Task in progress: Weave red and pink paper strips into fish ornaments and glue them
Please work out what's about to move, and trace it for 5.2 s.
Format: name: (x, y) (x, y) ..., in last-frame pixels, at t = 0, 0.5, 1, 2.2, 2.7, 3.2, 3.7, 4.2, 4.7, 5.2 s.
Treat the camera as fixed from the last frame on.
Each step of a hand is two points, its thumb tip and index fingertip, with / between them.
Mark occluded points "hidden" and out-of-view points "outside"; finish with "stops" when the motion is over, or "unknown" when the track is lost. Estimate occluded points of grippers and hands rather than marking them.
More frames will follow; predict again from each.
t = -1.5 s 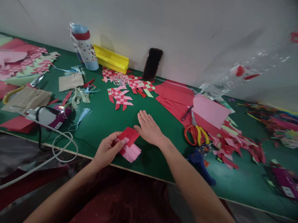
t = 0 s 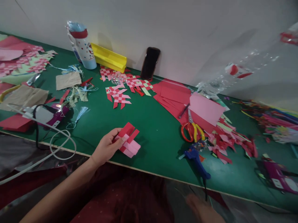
red and pink woven paper piece: (129, 139) (133, 146) (140, 148) (142, 151) (139, 149) (143, 142) (142, 141) (141, 143) (142, 146) (139, 149)
left hand: (127, 137)/(129, 132) (133, 143)/(133, 136) (138, 147)/(137, 134) (135, 140)/(136, 129) (132, 137)/(132, 127) (141, 145)/(133, 124) (139, 142)/(131, 124) (137, 144)/(135, 132) (135, 148)/(135, 131) (127, 145)/(138, 152)
right hand: (192, 201)/(184, 201) (181, 168)/(174, 159) (145, 141)/(145, 144) (152, 142)/(151, 147) (170, 138)/(164, 144) (144, 150)/(141, 157) (143, 152)/(140, 155) (154, 150)/(148, 162) (148, 155)/(145, 159) (159, 150)/(154, 142)

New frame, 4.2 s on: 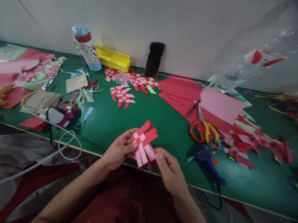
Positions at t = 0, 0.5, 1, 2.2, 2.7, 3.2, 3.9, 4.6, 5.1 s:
red and pink woven paper piece: (144, 142) (145, 146) (143, 149) (146, 147) (144, 147) stops
blue hot glue gun: (207, 161) (207, 161) (207, 161) (240, 173) (168, 163) (163, 161) (164, 161) (167, 161) (176, 157)
left hand: (140, 144)/(139, 131) (137, 148)/(138, 131) (130, 145)/(142, 153) (145, 147)/(146, 144) (142, 144)/(147, 139) (141, 145)/(146, 140) (141, 145)/(147, 140) (141, 146)/(146, 142) (143, 156)/(147, 149)
right hand: (157, 151)/(151, 162) (151, 155)/(149, 159) (165, 150)/(158, 142) (227, 177)/(245, 163) (167, 171)/(162, 159) (164, 165)/(159, 156) (164, 164)/(160, 156) (166, 165)/(164, 157) (175, 159)/(171, 168)

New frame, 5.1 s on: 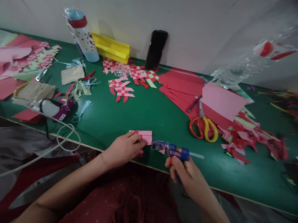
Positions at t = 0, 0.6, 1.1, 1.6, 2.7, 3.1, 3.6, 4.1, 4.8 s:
blue hot glue gun: (174, 152) (217, 157) (208, 158) stops
left hand: (142, 150)/(145, 144) (138, 143)/(143, 139) (140, 145)/(143, 140) (139, 145)/(143, 141) (139, 145)/(143, 143) (139, 144)/(144, 142) (137, 142)/(140, 141) (136, 141)/(138, 131) (138, 139)/(140, 132)
right hand: (173, 154)/(169, 163) (210, 159)/(222, 146) (175, 149)/(174, 146) (152, 143)/(153, 145) (156, 140)/(155, 141) (152, 138)/(154, 132) (156, 144)/(150, 139) (156, 145)/(156, 139) (155, 145)/(157, 138)

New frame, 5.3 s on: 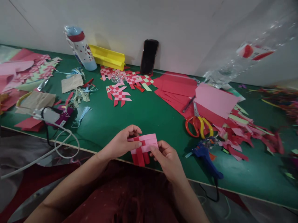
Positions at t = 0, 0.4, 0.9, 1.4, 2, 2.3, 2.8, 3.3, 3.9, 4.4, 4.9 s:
red and pink woven paper piece: (143, 147) (145, 147) (147, 145) (141, 140) (141, 141) (137, 140) (137, 134) (140, 134) (136, 135) (140, 140) (136, 154)
left hand: (143, 142)/(140, 135) (145, 146)/(143, 134) (144, 149)/(142, 134) (137, 139)/(136, 129) (139, 145)/(138, 134) (139, 142)/(137, 135) (139, 138)/(137, 131) (140, 138)/(138, 132) (138, 137)/(135, 133) (141, 142)/(137, 139) (139, 148)/(135, 148)
right hand: (151, 146)/(152, 151) (148, 146)/(147, 140) (153, 143)/(149, 139) (155, 157)/(159, 153) (150, 152)/(154, 140) (175, 152)/(172, 147) (201, 155)/(200, 150) (206, 162)/(215, 154) (210, 158)/(211, 149) (153, 148)/(155, 145) (155, 149)/(152, 149)

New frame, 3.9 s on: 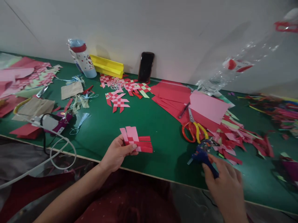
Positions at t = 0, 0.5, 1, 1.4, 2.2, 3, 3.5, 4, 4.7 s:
red and pink woven paper piece: (136, 141) (139, 146) (135, 160) (137, 164) (139, 161) (134, 158) (132, 157) (134, 157) (134, 140)
blue hot glue gun: (203, 157) (200, 155) (200, 155) (200, 155) (200, 155) (200, 155) (200, 155) (200, 155) (243, 168)
left hand: (137, 143)/(134, 139) (140, 148)/(136, 145) (138, 154)/(135, 154) (141, 161)/(138, 161) (136, 155)/(143, 156) (130, 152)/(134, 154) (129, 150)/(134, 151) (130, 150)/(135, 151) (136, 143)/(137, 142)
right hand: (206, 163)/(207, 154) (152, 153)/(154, 151) (154, 154)/(151, 155) (157, 156)/(152, 158) (190, 143)/(190, 137) (188, 128)/(194, 124) (208, 117)/(207, 112) (204, 160)/(212, 150) (229, 168)/(228, 156)

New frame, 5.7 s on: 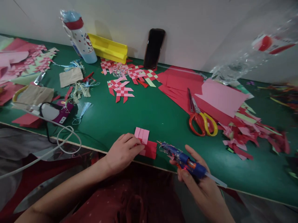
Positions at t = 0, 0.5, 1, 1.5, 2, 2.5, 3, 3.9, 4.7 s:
red and pink woven paper piece: (145, 143) (145, 143) (144, 145) (143, 147) (147, 147) (145, 146) (146, 146) (144, 151) (143, 151)
blue hot glue gun: (184, 162) (190, 166) (198, 176) (214, 199) (205, 185) (205, 163) (202, 158) (174, 147) (170, 143)
left hand: (139, 149)/(144, 147) (141, 147)/(146, 145) (138, 163)/(149, 154) (138, 142)/(141, 130) (142, 162)/(147, 151) (148, 134)/(151, 133) (156, 139)/(153, 133) (147, 135)/(148, 137) (146, 136)/(147, 138)
right hand: (183, 168)/(187, 148) (188, 172)/(192, 150) (193, 179)/(197, 156) (205, 196)/(208, 169) (199, 189)/(203, 164) (204, 159)/(197, 153) (198, 158)/(193, 147) (174, 151)/(172, 133) (167, 148)/(173, 127)

